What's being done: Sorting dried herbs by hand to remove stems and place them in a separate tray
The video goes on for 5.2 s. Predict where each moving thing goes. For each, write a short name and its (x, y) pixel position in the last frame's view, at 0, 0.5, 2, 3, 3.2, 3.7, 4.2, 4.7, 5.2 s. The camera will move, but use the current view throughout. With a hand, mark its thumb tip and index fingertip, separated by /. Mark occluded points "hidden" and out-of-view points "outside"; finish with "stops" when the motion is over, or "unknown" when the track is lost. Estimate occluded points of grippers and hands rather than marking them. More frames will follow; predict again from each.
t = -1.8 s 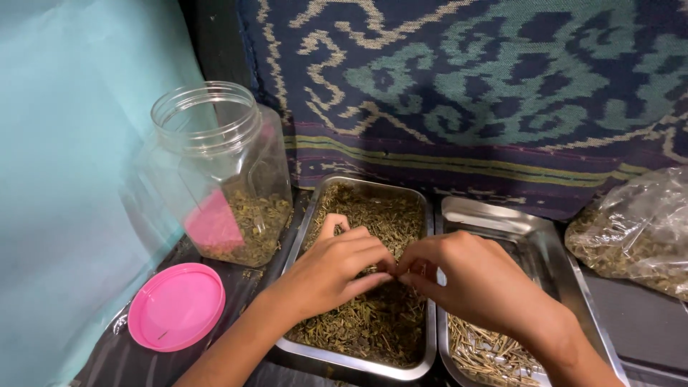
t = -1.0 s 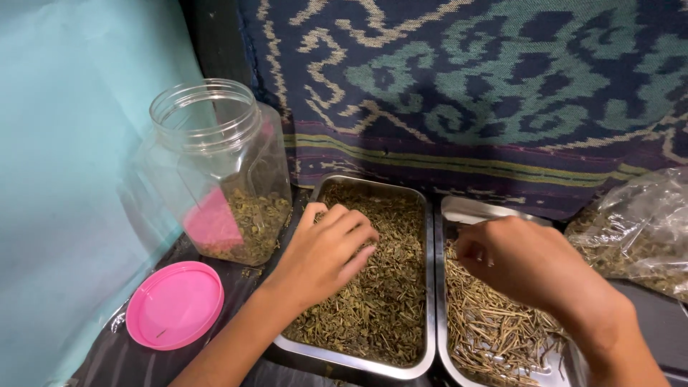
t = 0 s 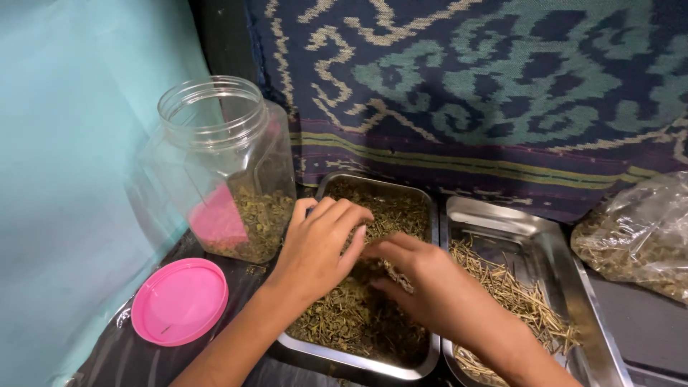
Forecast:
thin dried herb stem: hidden hidden (395, 244) (396, 250) (395, 253) (417, 245) hidden hidden hidden
left hand: (365, 228)/(369, 219) (364, 231)/(369, 223) (388, 246)/(385, 246) (401, 275)/(386, 252) (393, 262)/(387, 255) (389, 254)/(388, 241) (374, 238)/(374, 229) (371, 236)/(372, 232) (365, 231)/(367, 231)
right hand: (375, 286)/(362, 259) (394, 301)/(390, 294) (406, 241)/(402, 240) (405, 252)/(399, 253) (401, 251)/(396, 255) (422, 250)/(419, 247) (411, 301)/(402, 296) (390, 302)/(388, 300) (377, 289)/(368, 273)

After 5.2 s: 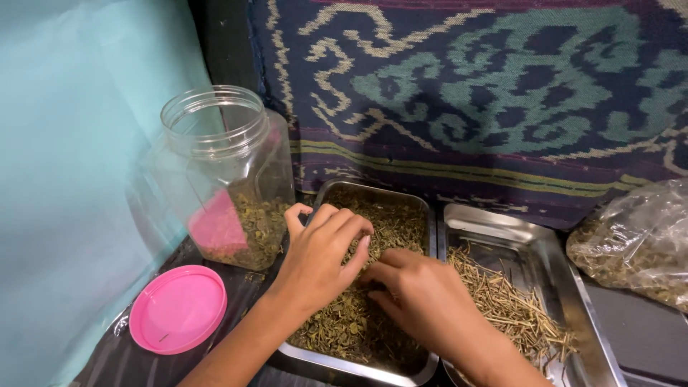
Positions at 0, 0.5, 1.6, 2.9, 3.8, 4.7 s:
left hand: (365, 238)/(367, 237) (363, 236)/(366, 237) (374, 253)/(372, 253) (394, 284)/(389, 275) (391, 300)/(385, 286) (387, 309)/(382, 299)
right hand: (376, 296)/(368, 279) (358, 302)/(357, 283) (458, 261)/(452, 263) (410, 282)/(405, 285) (498, 269)/(498, 287) (437, 280)/(435, 275)

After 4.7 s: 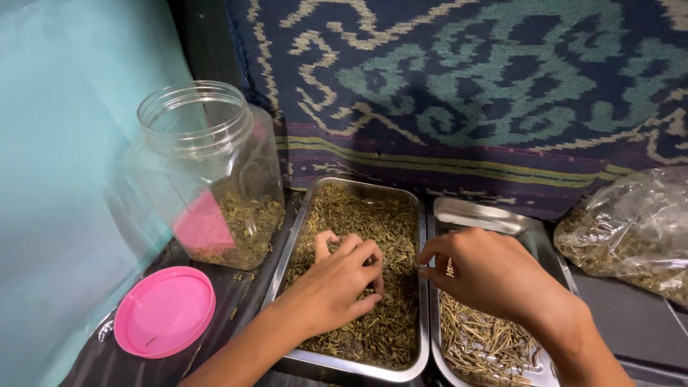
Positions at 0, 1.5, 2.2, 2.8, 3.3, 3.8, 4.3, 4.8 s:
left hand: (378, 305)/(372, 294) (367, 246)/(368, 242) (371, 251)/(370, 250) (352, 243)/(351, 239) (374, 261)/(370, 249) (350, 249)/(347, 244) (349, 256)/(347, 252) (349, 256)/(346, 257)
right hand: (426, 274)/(424, 269) (397, 274)/(402, 276) (425, 260)/(417, 261) (384, 251)/(381, 244) (392, 262)/(381, 252) (474, 250)/(478, 266) (442, 271)/(426, 258) (426, 285)/(414, 277)

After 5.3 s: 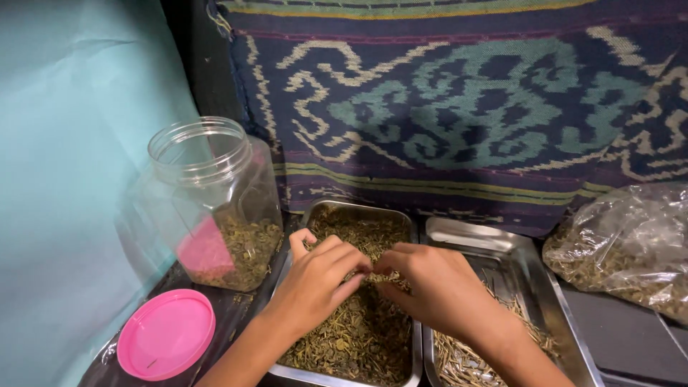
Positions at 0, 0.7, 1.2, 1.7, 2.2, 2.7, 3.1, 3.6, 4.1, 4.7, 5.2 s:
left hand: (363, 278)/(368, 270) (368, 275)/(367, 272) (348, 251)/(352, 246) (351, 255)/(354, 252) (357, 261)/(360, 258) (373, 289)/(367, 284) (364, 274)/(365, 270) (361, 271)/(364, 267) (355, 267)/(360, 265) (352, 259)/(355, 256) (358, 269)/(363, 262)
right hand: (384, 288)/(378, 274) (479, 283)/(484, 289) (398, 303)/(383, 290) (388, 292)/(395, 302) (391, 293)/(393, 304) (389, 287)/(392, 288) (465, 277)/(464, 289) (390, 300)/(394, 305) (472, 287)/(481, 308) (373, 313)/(362, 295) (378, 294)/(378, 294)

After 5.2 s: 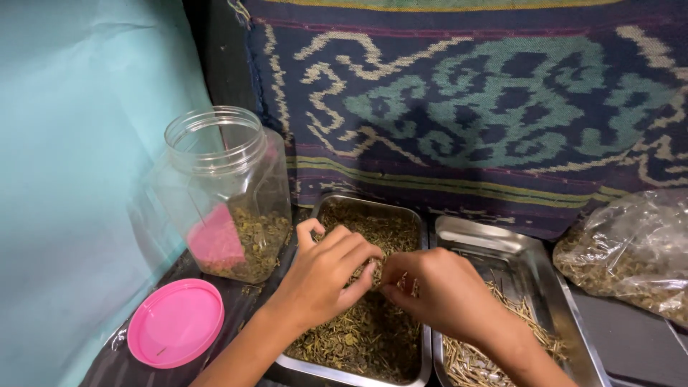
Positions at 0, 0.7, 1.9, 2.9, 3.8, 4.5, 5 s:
pale dried herb stem: hidden hidden hidden hidden hidden (422, 235) (508, 258)
left hand: (372, 264)/(377, 258) (368, 256)/(365, 250) (329, 328)/(333, 311) (248, 114)/(250, 118) (267, 136)/(259, 125) (391, 232)/(393, 223) (356, 267)/(353, 271)
right hand: (390, 290)/(390, 290) (408, 323)/(391, 297) (403, 324)/(389, 301) (397, 322)/(383, 299) (393, 321)/(380, 298) (436, 248)/(421, 241) (519, 260)/(506, 260)

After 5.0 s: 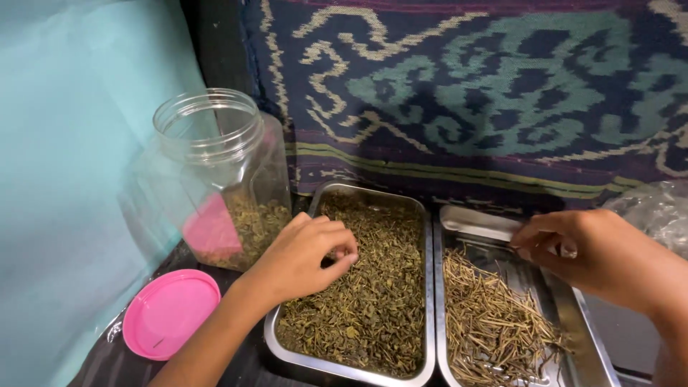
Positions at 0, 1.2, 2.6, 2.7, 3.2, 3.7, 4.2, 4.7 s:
left hand: (356, 258)/(353, 262) (356, 260)/(347, 257) (363, 251)/(371, 240) (365, 250)/(372, 240) (379, 260)/(387, 243) (377, 256)/(378, 247) (236, 94)/(241, 86) (215, 129)/(214, 137)
right hand: (527, 253)/(513, 252) (353, 336)/(355, 332) (384, 322)/(381, 317) (380, 317)/(381, 313) (390, 262)/(386, 258) (387, 265)/(390, 264) (391, 284)/(392, 286) (386, 285)/(388, 287)

